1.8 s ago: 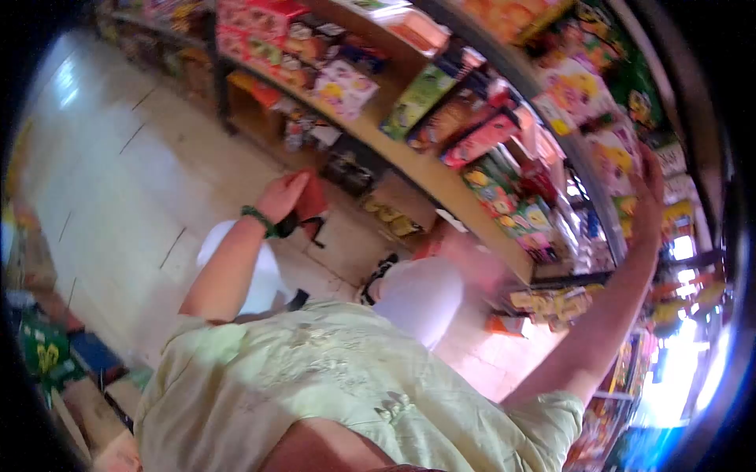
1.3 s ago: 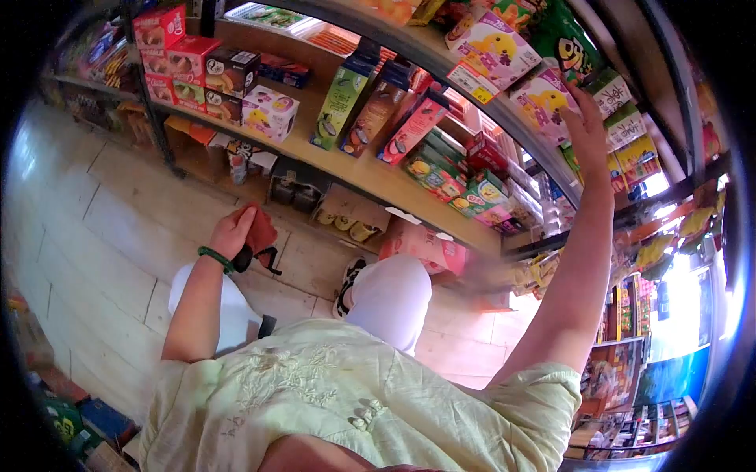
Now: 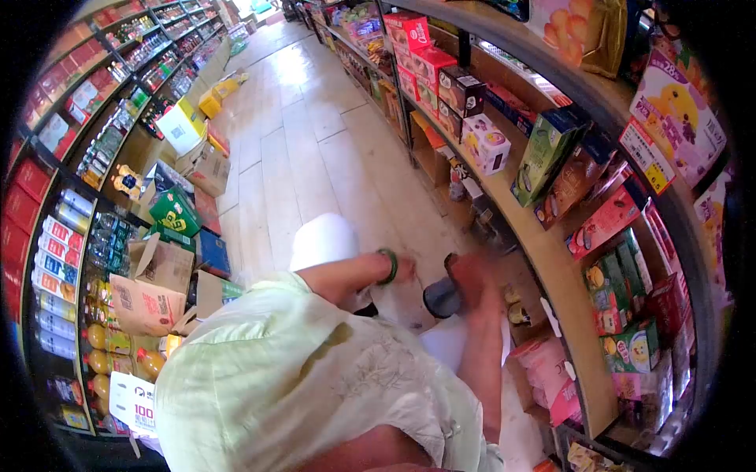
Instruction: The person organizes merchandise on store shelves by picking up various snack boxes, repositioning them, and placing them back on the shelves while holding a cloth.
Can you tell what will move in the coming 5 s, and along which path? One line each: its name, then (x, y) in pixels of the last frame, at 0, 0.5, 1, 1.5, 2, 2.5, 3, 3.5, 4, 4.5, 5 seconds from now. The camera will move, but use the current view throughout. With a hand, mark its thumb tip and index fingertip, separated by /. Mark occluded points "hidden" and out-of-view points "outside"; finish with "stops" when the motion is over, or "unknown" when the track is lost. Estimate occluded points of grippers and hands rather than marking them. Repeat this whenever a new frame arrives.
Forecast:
red and grey cloth: (450, 289) (433, 269) (433, 242) (431, 233) (396, 203) (427, 181) (434, 206) (391, 197) (390, 179) (397, 175) (375, 155)
left hand: (408, 279)/(406, 277) (382, 321)/(379, 320) (381, 281)/(379, 282) (366, 265)/(365, 266) (365, 262)/(364, 264) (376, 249)/(375, 250) (400, 224)/(403, 223) (395, 205)/(404, 204) (384, 164)/(380, 175) (391, 155)/(399, 165) (359, 127)/(378, 132)
right hand: (476, 264)/(472, 256) (449, 251)/(450, 245) (443, 229)/(444, 228) (438, 214)/(446, 212) (399, 187)/(411, 187) (430, 167)/(444, 168) (436, 189)/(450, 187) (394, 186)/(398, 183) (400, 179)/(416, 181) (407, 164)/(405, 167) (413, 155)/(421, 147)

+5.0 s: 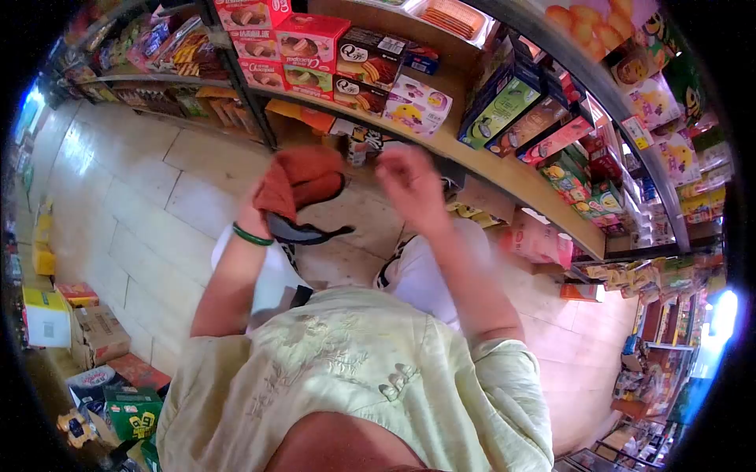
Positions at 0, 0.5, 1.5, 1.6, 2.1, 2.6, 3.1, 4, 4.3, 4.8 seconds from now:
red and grey cloth: (300, 192) (286, 189) (451, 179) (462, 182) (492, 151) (463, 100) (460, 116) stops
pink and white duck snack box: (417, 109) (414, 106) (432, 184) (430, 187) (406, 187) (386, 193) (378, 196) (381, 185) (389, 179) (425, 180)
long pink and blue biscuit box: (421, 58) (421, 58) (421, 58) (421, 58) (421, 58) (421, 58) (410, 43) (437, 41) (478, 57) (404, 106)
left hand: (260, 174)/(283, 163) (260, 165)/(287, 163) (401, 148)/(411, 136) (413, 154)/(419, 139) (445, 109)/(444, 100) (432, 123)/(440, 113) (453, 76)/(451, 60) (454, 75)/(460, 53) (467, 72)/(488, 58) (359, 137)/(327, 82)
right hand: (382, 174)/(385, 159) (417, 122)/(451, 89) (438, 207)/(459, 179) (438, 211)/(455, 185) (414, 211)/(432, 182) (400, 213)/(411, 180) (396, 214)/(401, 183) (397, 204)/(411, 170) (408, 188)/(418, 161) (458, 177)/(438, 167)

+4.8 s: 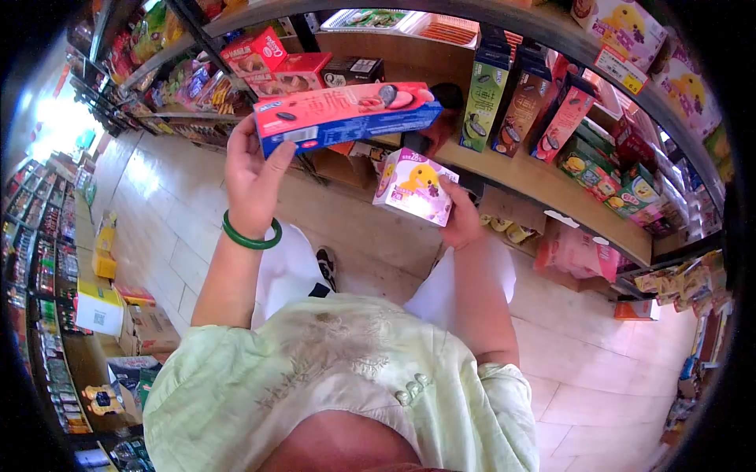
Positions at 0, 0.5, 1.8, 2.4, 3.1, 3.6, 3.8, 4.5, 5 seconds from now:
red and grey cloth: (439, 118) (439, 118) (439, 118) (443, 79) (365, 67) (413, 68) (412, 74) (371, 72) (397, 61)
pink and white duck snack box: (416, 186) (555, 187) stops
long pink and blue biscuit box: (347, 116) (359, 149) (417, 214) (415, 206) (428, 201) (410, 204) (413, 207) (415, 201) (405, 198)
left hand: (291, 147)/(262, 112) (287, 163)/(277, 134) (368, 205)/(380, 194) (445, 109)/(445, 102) (406, 75)/(399, 74) (447, 88)/(446, 87) (441, 97)/(439, 93) (398, 58)/(390, 55) (429, 66)/(422, 61)
right hand: (443, 178)/(427, 172) (578, 185)/(570, 182) (421, 201)/(426, 199) (414, 194)/(422, 191) (430, 202)/(438, 196) (407, 202)/(420, 194) (407, 201)/(421, 199) (415, 200)/(425, 199) (402, 199)/(414, 196)

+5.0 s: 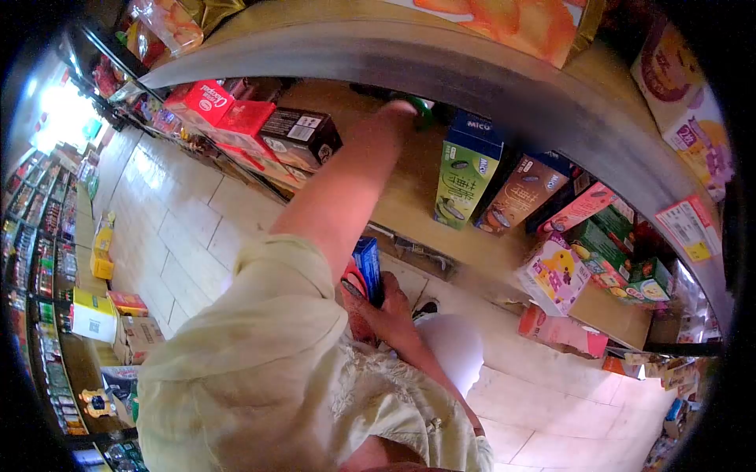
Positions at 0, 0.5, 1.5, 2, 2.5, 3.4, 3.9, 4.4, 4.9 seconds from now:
red and grey cloth: (376, 93) (392, 103) (395, 154) (377, 223) (323, 282) (307, 337) (333, 340) (342, 337) (346, 333)
pink and white duck snack box: (554, 274) (554, 274) (554, 274) (554, 274) (554, 274) (554, 274) (554, 274) (588, 311) (599, 305)
long pink and blue biscuit box: (363, 280) (363, 281) (386, 304) (424, 307) (399, 314) (356, 308) (367, 279) (378, 281) (386, 283)
left hand: (416, 99)/(409, 90) (423, 127)/(418, 119) (383, 178)/(386, 174) (362, 249)/(370, 235) (319, 250)/(326, 247) (333, 348)/(349, 313) (357, 326)/(369, 297) (365, 327)/(376, 300) (370, 330)/(384, 298)
right hand: (351, 294)/(372, 280) (352, 294)/(373, 287) (372, 307)/(398, 287) (425, 309)/(442, 288) (390, 323)/(411, 300) (349, 320)/(371, 292) (565, 311)/(545, 307) (596, 336)/(583, 330) (593, 339)/(577, 328)

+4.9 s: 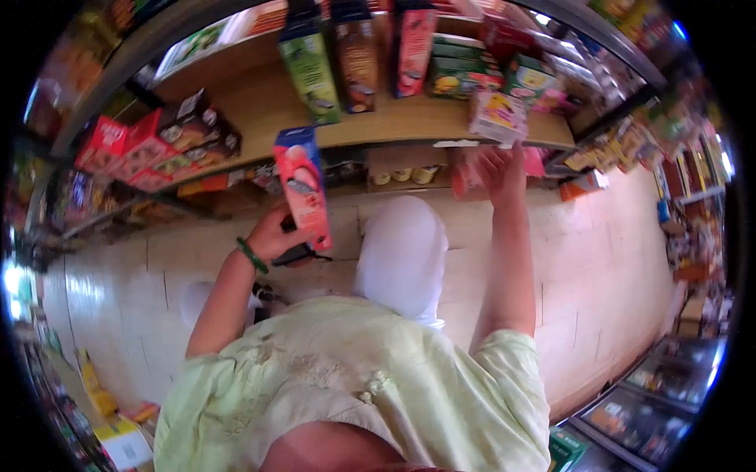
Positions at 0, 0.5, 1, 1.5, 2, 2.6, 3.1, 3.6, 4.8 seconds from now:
red and grey cloth: (295, 250) (287, 251) (265, 261) (229, 248) (240, 267) (279, 233) (283, 238) (290, 232) (317, 189)
long pink and blue biscuit box: (302, 189) (309, 184) (317, 165) (328, 167) (402, 119) (337, 140) (330, 155) (361, 147) (395, 125)
left hand: (313, 235)/(310, 206) (311, 241)/(308, 209) (275, 251)/(273, 226) (213, 220)/(215, 201) (229, 241)/(232, 228) (285, 202)/(281, 181) (274, 194)/(280, 175) (284, 187)/(280, 163) (338, 143)/(332, 127)
right hand: (512, 143)/(494, 147) (322, 214)/(321, 186) (310, 211)/(316, 179) (325, 199)/(326, 180) (401, 143)/(404, 129) (343, 153)/(338, 148) (340, 166)/(332, 162) (368, 157)/(361, 152) (400, 136)/(395, 131)

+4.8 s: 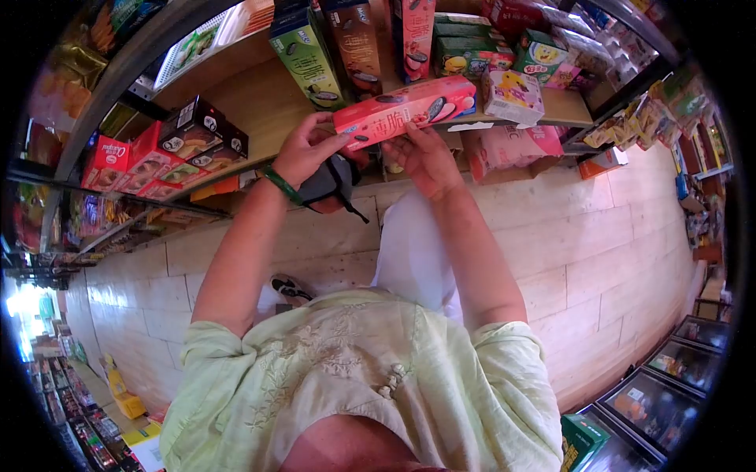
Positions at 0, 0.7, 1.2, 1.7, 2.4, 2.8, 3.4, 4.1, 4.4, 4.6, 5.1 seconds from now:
red and grey cloth: (328, 185) (302, 182) (316, 188) (304, 241) (303, 257) (285, 267) (290, 272) (284, 274) (266, 279) (257, 281) (256, 285)
pink and white duck snack box: (513, 96) (513, 96) (513, 96) (513, 96) (513, 96) (513, 96) (511, 95) (467, 136) (356, 168) (326, 158) outside
long pink and blue biscuit box: (405, 112) (373, 123) (433, 56) (427, 44) (425, 51) stops
left hand: (346, 137)/(339, 120) (327, 126)/(315, 112) (309, 140)/(312, 131) (302, 205)/(302, 198) (303, 227)/(303, 220) (277, 235)/(277, 230) (280, 241)/(282, 235) (277, 241)/(280, 236) (254, 250)/(259, 246) (238, 251)/(243, 247) (238, 254)/(248, 251)
right hand: (411, 124)/(405, 118) (420, 135)/(440, 100) (422, 94)/(450, 82) (405, 81)/(436, 74) (413, 103)/(439, 83) (486, 155)/(491, 148) (538, 102)/(523, 108) (495, 162)/(482, 139) (384, 190)/(379, 155) (364, 176)/(351, 136) (561, 14)/outside

